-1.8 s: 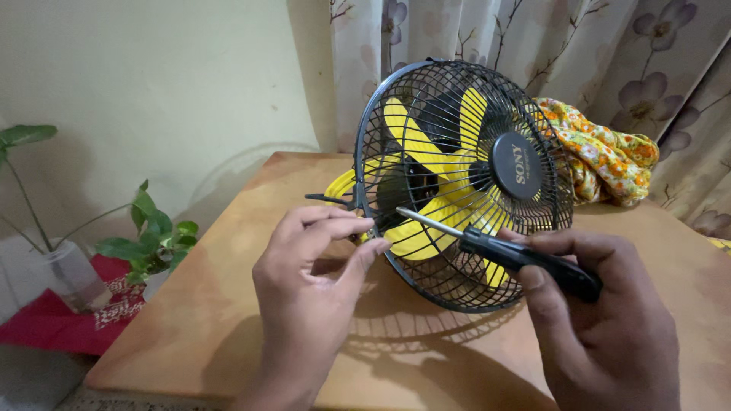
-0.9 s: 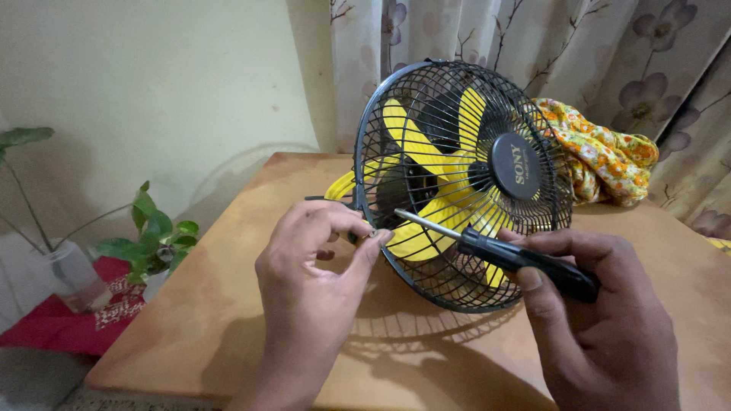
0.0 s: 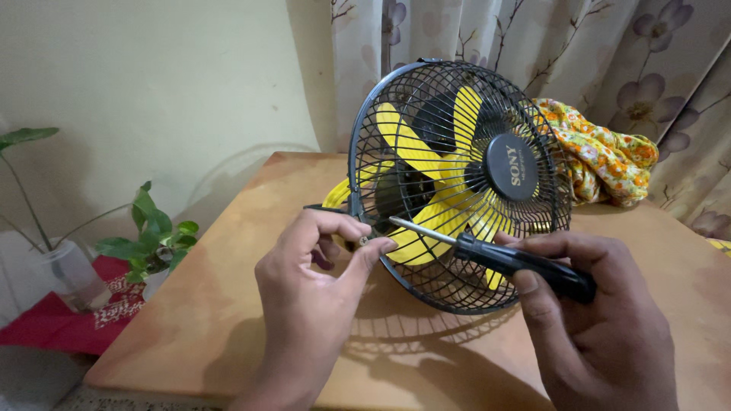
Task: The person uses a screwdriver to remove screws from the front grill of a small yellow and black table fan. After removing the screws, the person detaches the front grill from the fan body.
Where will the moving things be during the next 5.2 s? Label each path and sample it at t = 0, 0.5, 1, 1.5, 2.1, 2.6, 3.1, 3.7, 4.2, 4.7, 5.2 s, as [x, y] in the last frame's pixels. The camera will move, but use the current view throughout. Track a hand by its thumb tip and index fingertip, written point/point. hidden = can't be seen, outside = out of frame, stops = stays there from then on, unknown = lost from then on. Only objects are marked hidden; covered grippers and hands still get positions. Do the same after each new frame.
black-handled screwdriver: [497, 257] [496, 257] [496, 257] [495, 258] [492, 263] [491, 259] [492, 260] [505, 250] [516, 246] [531, 255] [578, 255]
small brass screw: [364, 240] [365, 242] [367, 237] [364, 241] [363, 249] [362, 256] [371, 244] [448, 290] [490, 278] stops
left hand: [386, 243]/[353, 236] [374, 246]/[349, 234] [386, 240]/[367, 225] [395, 242]/[354, 246] [381, 254]/[360, 247] [380, 257]/[361, 250] [362, 255]/[353, 245] [448, 290]/[429, 277] [483, 283]/[463, 262] stops
right hand: [527, 275]/[539, 246] [527, 275]/[538, 249] [527, 276]/[538, 250] [524, 277]/[535, 251] [523, 280]/[533, 251] [522, 277]/[533, 251] [522, 279]/[533, 252] [544, 269]/[531, 240] [562, 268]/[521, 264] [540, 286]/[508, 276] [510, 304]/[523, 296]

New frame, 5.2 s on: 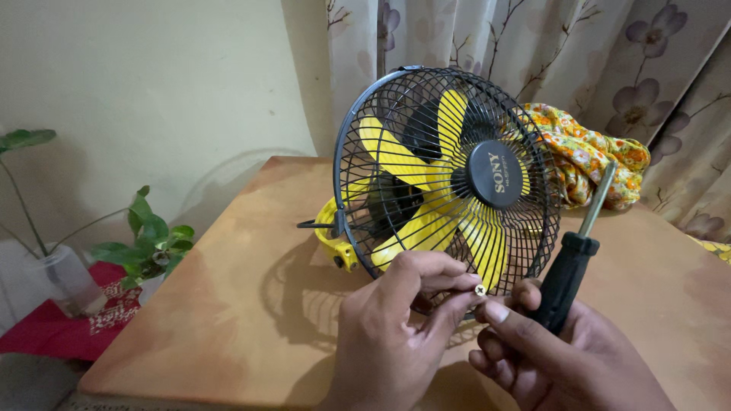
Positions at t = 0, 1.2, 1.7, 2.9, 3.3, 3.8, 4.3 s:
black-handled screwdriver: [571, 260] [594, 253] [602, 245] [645, 206] [668, 214] [602, 284] [483, 352]
small brass screw: hidden [487, 283] [500, 277] [544, 263] stops
left hand: [475, 295]/[451, 268] [474, 293]/[436, 233] [460, 292]/[434, 256] [327, 243]/[328, 239] [325, 247]/[328, 234] [326, 247]/[337, 228] [327, 251]/[339, 230]
right hand: [503, 311]/[517, 302] [518, 297]/[523, 286] [537, 280]/[553, 280] [598, 235]/[601, 249] [618, 230]/[604, 249] [586, 337]/[576, 311] [512, 404]/[499, 357]

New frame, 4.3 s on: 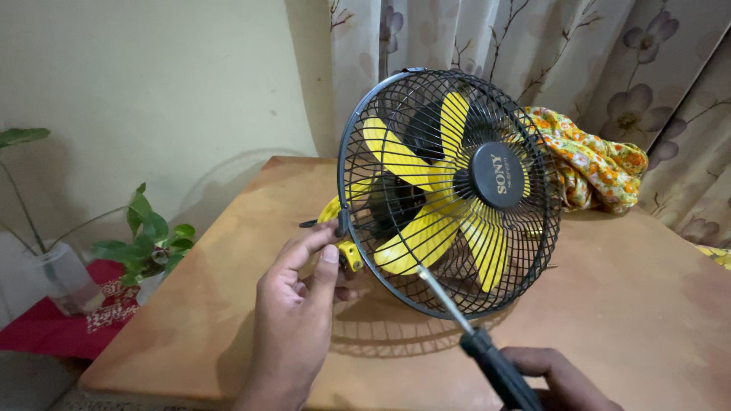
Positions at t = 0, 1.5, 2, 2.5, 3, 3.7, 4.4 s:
black-handled screwdriver: [484, 354] [465, 332] [464, 329] [459, 326] [452, 322] [453, 299] [466, 284]
left hand: [331, 250]/[344, 230] [339, 255]/[349, 236] [340, 255]/[350, 237] [341, 255]/[351, 237] [341, 255]/[351, 237] [347, 258]/[351, 237] [356, 260]/[359, 243]
right hand: [514, 406]/[501, 359] [486, 359]/[480, 315] [480, 353]/[478, 316] [472, 346]/[468, 313] [464, 344]/[460, 311] [451, 313]/[455, 286] [467, 308]/[495, 273]

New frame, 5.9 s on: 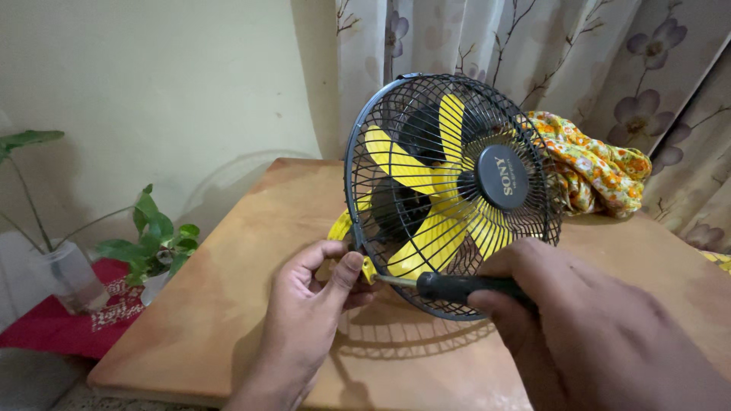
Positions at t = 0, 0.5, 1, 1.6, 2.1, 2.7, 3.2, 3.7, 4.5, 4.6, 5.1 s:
black-handled screwdriver: [459, 289] [456, 286] [459, 278] [459, 284] [460, 283] [461, 289] [462, 295] [468, 292] [473, 304] [473, 305] [471, 317]
left hand: [357, 256]/[365, 252] [356, 258]/[363, 254] [357, 257]/[365, 254] [359, 258]/[365, 256] [358, 259]/[364, 256] [358, 259]/[364, 255] [358, 259]/[362, 255] [376, 277]/[372, 247] [374, 282]/[354, 248] [373, 283]/[345, 259] [365, 289]/[358, 282]
right hand: [490, 302]/[501, 280] [476, 315]/[478, 263] [487, 294]/[492, 247] [492, 293]/[489, 270] [501, 286]/[506, 249] [481, 309]/[491, 240] [493, 323]/[475, 264] [495, 297]/[503, 258] [496, 335]/[490, 287] [493, 338]/[487, 290] [493, 352]/[484, 306]

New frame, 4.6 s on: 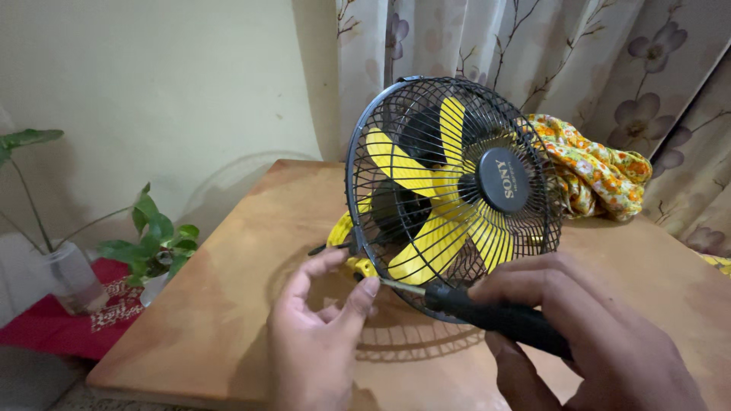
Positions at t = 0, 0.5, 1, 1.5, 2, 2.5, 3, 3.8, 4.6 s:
black-handled screwdriver: [473, 309] [471, 322] [473, 321] [504, 301] hidden hidden hidden [522, 307] [472, 318]
small metal screw: hidden [380, 290] [380, 291] [380, 284] [377, 283] stops
left hand: [371, 286]/[344, 261] [364, 291]/[357, 284] [366, 292]/[362, 291] [366, 283]/[363, 281] [362, 291]/[363, 283] [357, 282]/[348, 284] [357, 276]/[360, 279] stops
right hand: [493, 343]/[487, 295] [493, 357]/[484, 311] [501, 353]/[493, 311] [520, 324]/[531, 271] [464, 321]/[451, 300] [392, 312]/[383, 284] [403, 307]/[385, 277] [558, 303]/[602, 278] [499, 341]/[571, 318]

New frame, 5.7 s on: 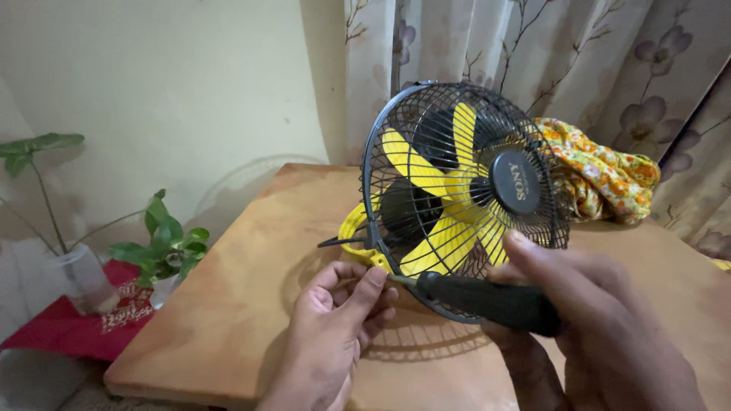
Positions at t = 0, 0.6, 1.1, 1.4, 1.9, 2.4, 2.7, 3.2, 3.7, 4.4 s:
black-handled screwdriver: [471, 297] [472, 309] [425, 330] [439, 331] [464, 309] [486, 323] [486, 351] [499, 327] [485, 328] [480, 327]
left hand: [374, 276]/[371, 279] [376, 279]/[373, 279] [380, 274]/[375, 283] [377, 275]/[371, 278] [381, 290]/[369, 277] stops
right hand: [493, 334]/[517, 255] [496, 328]/[516, 269] [456, 329]/[448, 309] [478, 339]/[470, 312] [515, 324]/[512, 286] [551, 333]/[562, 307] [561, 380]/[578, 358] [551, 342]/[587, 349] [535, 345]/[570, 351] [499, 341]/[558, 332]

